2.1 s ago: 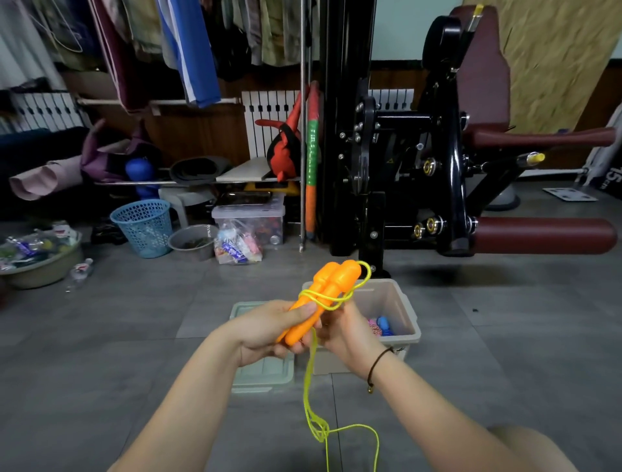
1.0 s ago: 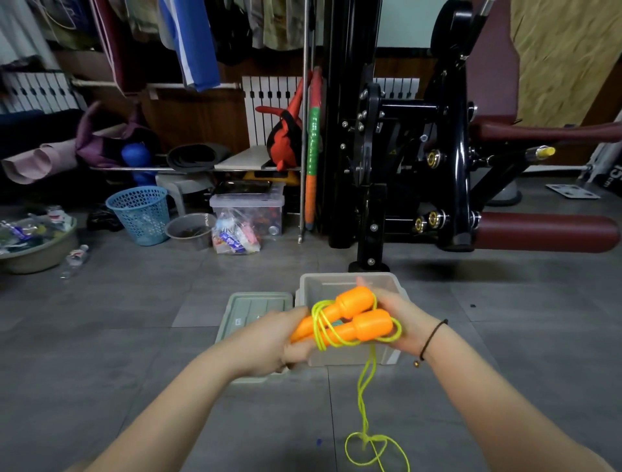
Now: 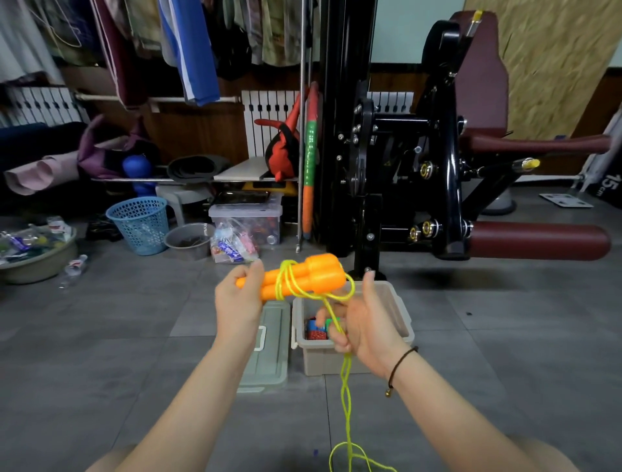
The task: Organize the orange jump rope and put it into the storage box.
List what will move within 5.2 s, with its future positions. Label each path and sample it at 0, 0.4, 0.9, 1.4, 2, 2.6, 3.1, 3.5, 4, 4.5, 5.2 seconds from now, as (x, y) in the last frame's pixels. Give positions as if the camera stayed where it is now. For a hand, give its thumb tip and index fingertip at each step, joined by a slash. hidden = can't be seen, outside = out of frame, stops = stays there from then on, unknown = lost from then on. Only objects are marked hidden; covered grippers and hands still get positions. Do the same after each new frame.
orange jump rope with yellow cord: (294, 279) (303, 318) (287, 311) (264, 289) (324, 368) (259, 276) (317, 334) (358, 360) (263, 270) (324, 364) (249, 271)
left hand: (260, 259)/(259, 284) (291, 300)/(275, 301) (250, 279)/(254, 304) (228, 270)/(232, 294) (308, 334)/(291, 340) (219, 283)/(226, 299) (300, 308)/(287, 321) (332, 305)/(322, 335) (224, 280)/(237, 293) (312, 323)/(299, 330) (212, 279)/(219, 291)
right hand: (359, 270)/(308, 296) (319, 319)/(325, 338) (333, 298)/(336, 321) (291, 353)/(290, 360) (346, 306)/(352, 313) (321, 317)/(323, 334) (336, 307)/(342, 328) (360, 289)/(366, 309) (313, 321)/(321, 340) (353, 295)/(363, 312) (310, 333)/(316, 357)

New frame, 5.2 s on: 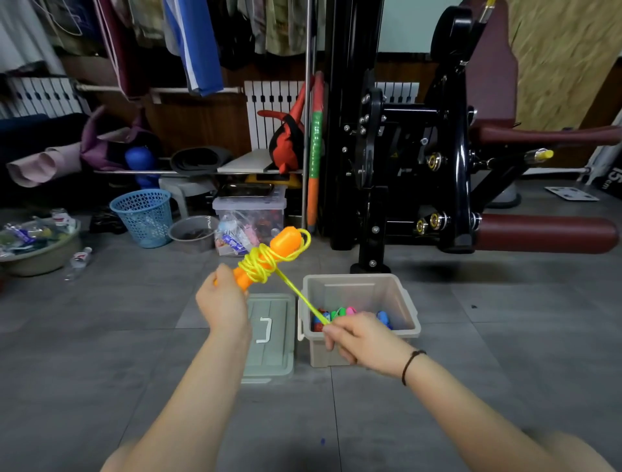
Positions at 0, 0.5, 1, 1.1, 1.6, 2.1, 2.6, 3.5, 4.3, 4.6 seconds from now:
orange jump rope with yellow cord: (262, 262) (333, 342) (314, 286) (306, 275) (336, 311) (351, 340) (346, 340) (328, 310) (340, 310) (332, 305)
left hand: (224, 270)/(232, 283) (317, 300)/(304, 319) (288, 282)/(287, 294) (276, 286)/(274, 294) (315, 281)/(310, 289) (335, 291)/(347, 295) (341, 300)/(342, 280) (315, 267)/(320, 258) (320, 273)/(328, 267) (312, 271)/(328, 261)
right hand: (323, 325)/(331, 348) (364, 309)/(380, 317) (355, 310)/(345, 318) (345, 318)/(331, 313) (340, 356)/(334, 357) (341, 311)/(339, 311) (333, 293)/(335, 296) (314, 276)/(314, 263) (340, 274)/(329, 271) (326, 267)/(324, 263)

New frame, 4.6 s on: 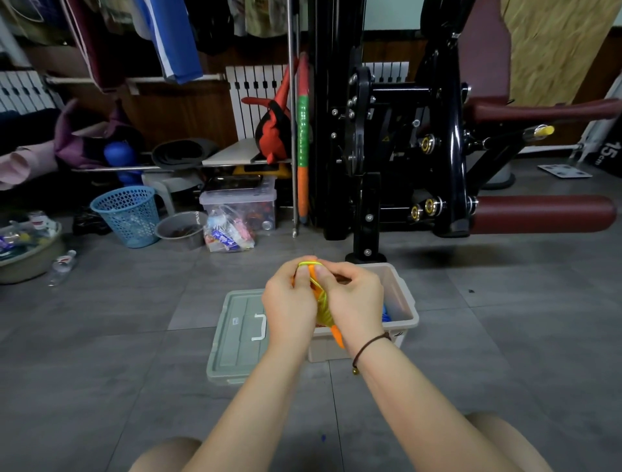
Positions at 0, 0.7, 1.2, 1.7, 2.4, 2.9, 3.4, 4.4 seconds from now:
orange jump rope with yellow cord: (323, 308) (311, 290) (310, 280) (327, 290) (334, 296) (349, 278) (358, 279) (345, 281)
left hand: (300, 271)/(317, 259) (291, 266)/(301, 253) (257, 243)/(266, 225) (292, 263)/(285, 281) (303, 287)/(310, 310) (321, 287)/(333, 295) (328, 281)/(337, 256) (322, 287)/(330, 280)
right hand: (314, 266)/(312, 262) (320, 257)/(327, 231) (347, 255)/(334, 281) (369, 253)/(356, 273) (368, 245)/(376, 265) (405, 226)/(384, 251) (382, 241)/(369, 273) (375, 232)/(389, 266)

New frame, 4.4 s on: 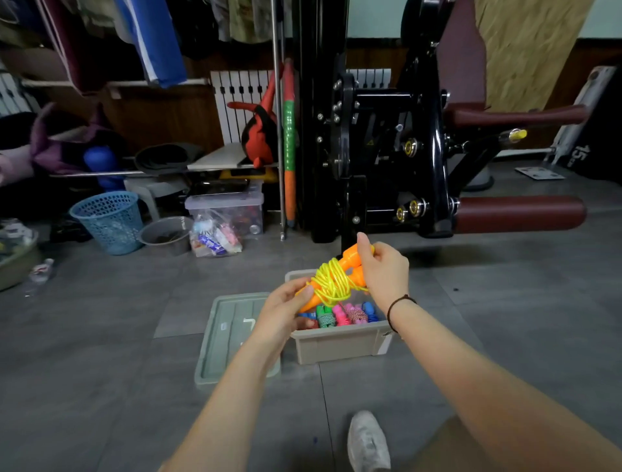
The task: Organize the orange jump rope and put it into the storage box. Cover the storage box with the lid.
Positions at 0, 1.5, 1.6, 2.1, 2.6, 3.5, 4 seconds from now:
orange jump rope with yellow cord: (333, 281) (332, 350) (326, 354) (326, 354) (326, 354) (326, 354) hidden
green box lid with white handle: (238, 336) (238, 336) (238, 336) (238, 336) (240, 335) (221, 288) (327, 299)
beige plastic storage box: (341, 316) (341, 316) (341, 316) (339, 310) (333, 310) (332, 307) (332, 337)
left hand: (311, 287)/(319, 281) (321, 336)/(321, 333) (328, 328)/(327, 322) (260, 298)/(264, 292) (259, 342)/(259, 338) (226, 278)/(215, 274) (331, 297)/(329, 282)
right hand: (362, 232)/(375, 265) (347, 303)/(349, 310) (352, 297)/(350, 299) (336, 337)/(323, 324) (327, 334)/(320, 330) (328, 325)/(336, 336) (371, 301)/(371, 291)

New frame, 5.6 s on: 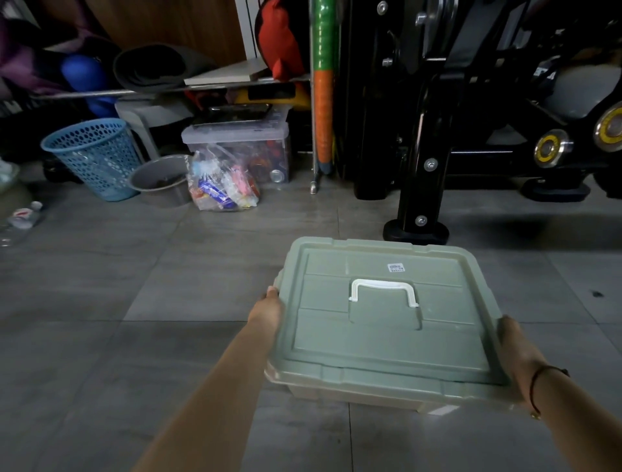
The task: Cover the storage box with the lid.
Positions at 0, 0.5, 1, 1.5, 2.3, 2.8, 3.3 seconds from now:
green box lid with white handle: hidden (380, 317) (379, 315) (376, 315) (377, 313) (349, 268) (351, 257)
beige plastic storage box: hidden (376, 397) (374, 397) (374, 398) (375, 397) (350, 328) (348, 318)

